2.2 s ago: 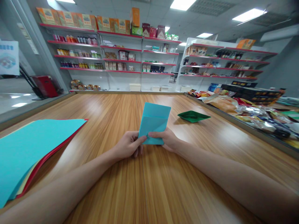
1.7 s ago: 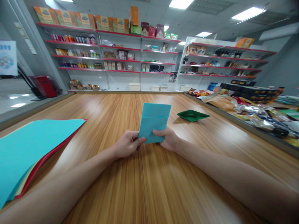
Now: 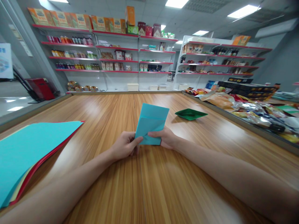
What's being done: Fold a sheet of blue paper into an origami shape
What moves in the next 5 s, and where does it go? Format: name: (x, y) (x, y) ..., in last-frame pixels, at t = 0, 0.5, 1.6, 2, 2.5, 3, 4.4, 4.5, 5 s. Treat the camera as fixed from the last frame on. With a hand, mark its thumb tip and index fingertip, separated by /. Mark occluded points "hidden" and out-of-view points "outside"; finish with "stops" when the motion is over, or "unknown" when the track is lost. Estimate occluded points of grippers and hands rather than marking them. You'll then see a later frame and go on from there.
folded blue paper: (152, 124) (152, 126) (149, 126) (148, 123) (149, 123) (151, 125) (148, 124) (149, 123) (133, 152)
left hand: (145, 138)/(139, 149) (143, 140)/(136, 151) (138, 140)/(130, 151) (143, 136)/(139, 146) (145, 138)/(139, 152) (145, 140)/(138, 154) (141, 138)/(133, 150) (140, 138)/(136, 144) (135, 132)/(139, 132)
right hand: (149, 134)/(144, 126) (152, 132)/(145, 124) (161, 122)/(147, 127) (151, 130)/(144, 125) (151, 131)/(146, 126) (151, 132)/(145, 126) (149, 129)/(144, 125) (149, 127)/(144, 124) (143, 143)/(132, 142)

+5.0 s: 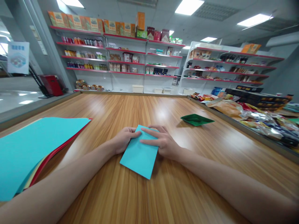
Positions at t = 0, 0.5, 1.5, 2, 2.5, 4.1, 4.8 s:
folded blue paper: (142, 152) (141, 138) (150, 138) (151, 139) (147, 143) (146, 141) (148, 143)
left hand: (144, 133)/(147, 134) (137, 126)/(139, 125) (146, 137)/(150, 131) (146, 136)/(151, 132) (142, 126)/(143, 133) (139, 125)/(137, 126) (140, 126)/(139, 127)
right hand: (151, 144)/(141, 143) (156, 126)/(150, 123) (153, 130)/(151, 130) (152, 131)/(150, 131) (149, 139)/(147, 138) (162, 131)/(159, 127) unknown

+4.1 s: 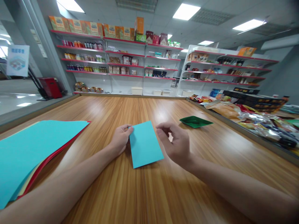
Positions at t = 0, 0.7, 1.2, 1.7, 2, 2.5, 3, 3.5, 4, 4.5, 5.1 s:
folded blue paper: (145, 144) (146, 147) (146, 147) (139, 153) (143, 153) (151, 150) (145, 156) (147, 156) (149, 150) (145, 151) (147, 136)
left hand: (137, 128)/(136, 129) (139, 129)/(137, 130) (139, 129)/(137, 130) (138, 127)/(138, 130) (139, 126)/(137, 135) (147, 133)/(147, 134) (138, 124)/(135, 136) (142, 127)/(141, 136) (148, 131)/(149, 137) (143, 131)/(141, 140) (144, 132)/(143, 137)

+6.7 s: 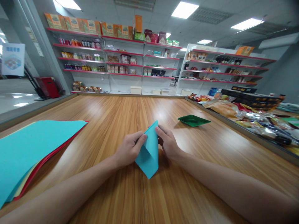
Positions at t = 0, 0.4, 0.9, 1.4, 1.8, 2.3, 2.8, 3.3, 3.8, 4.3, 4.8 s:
folded blue paper: (149, 151) (149, 155) (152, 149) (151, 140) (148, 136) (147, 136) (145, 136) (144, 136) (145, 136) stops
left hand: (147, 136)/(141, 146) (149, 140)/(141, 149) (150, 136)/(146, 145) (152, 135)/(151, 144) (149, 129)/(148, 135) (146, 129)/(147, 133) (142, 127)/(141, 137) (141, 127)/(141, 135) (141, 129)/(142, 136) stops
right hand: (156, 127)/(150, 131) (158, 125)/(151, 132) (159, 125)/(153, 129) (164, 124)/(158, 124) (161, 129)/(156, 125) (164, 126)/(155, 125) (164, 125)/(153, 127) (162, 126)/(152, 130) (167, 126)/(158, 140) (166, 127)/(156, 137) (160, 129)/(157, 139)

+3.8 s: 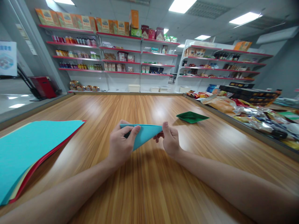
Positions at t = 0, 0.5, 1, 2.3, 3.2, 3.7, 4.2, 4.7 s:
folded blue paper: (142, 134) (142, 135) (143, 135) (145, 136) (145, 138) (146, 138) (146, 139) (146, 148)
left hand: (138, 126)/(139, 135) (138, 126)/(139, 135) (140, 127)/(139, 135) (142, 129)/(141, 136) (142, 129)/(142, 138) (142, 130)/(143, 138) (142, 130)/(142, 139) (136, 124)/(138, 128)
right hand: (165, 123)/(156, 137) (164, 124)/(154, 135) (157, 126)/(155, 137) (152, 129)/(154, 138) (165, 124)/(159, 142) (154, 132)/(156, 144) (153, 132)/(156, 146) (153, 129)/(159, 138)

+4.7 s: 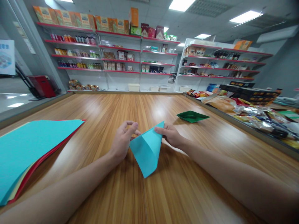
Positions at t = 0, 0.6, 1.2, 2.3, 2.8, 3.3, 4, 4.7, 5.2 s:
folded blue paper: (148, 148) (149, 135) (151, 135) (152, 136) (151, 137) (144, 143) (141, 150) stops
left hand: (137, 124)/(139, 127) (147, 133)/(148, 136) (149, 137)/(147, 146) (149, 141)/(146, 151) (149, 141)/(146, 153) (140, 127)/(142, 142) (141, 131)/(142, 139) (142, 134)/(146, 135) (141, 136)/(145, 138)
right hand: (155, 128)/(161, 138) (152, 130)/(148, 128) (154, 134)/(156, 113) (153, 139)/(158, 115) (153, 141)/(156, 116) (146, 147)/(141, 124) (145, 146)/(137, 125) (146, 141)/(142, 120) (147, 143)/(143, 120)

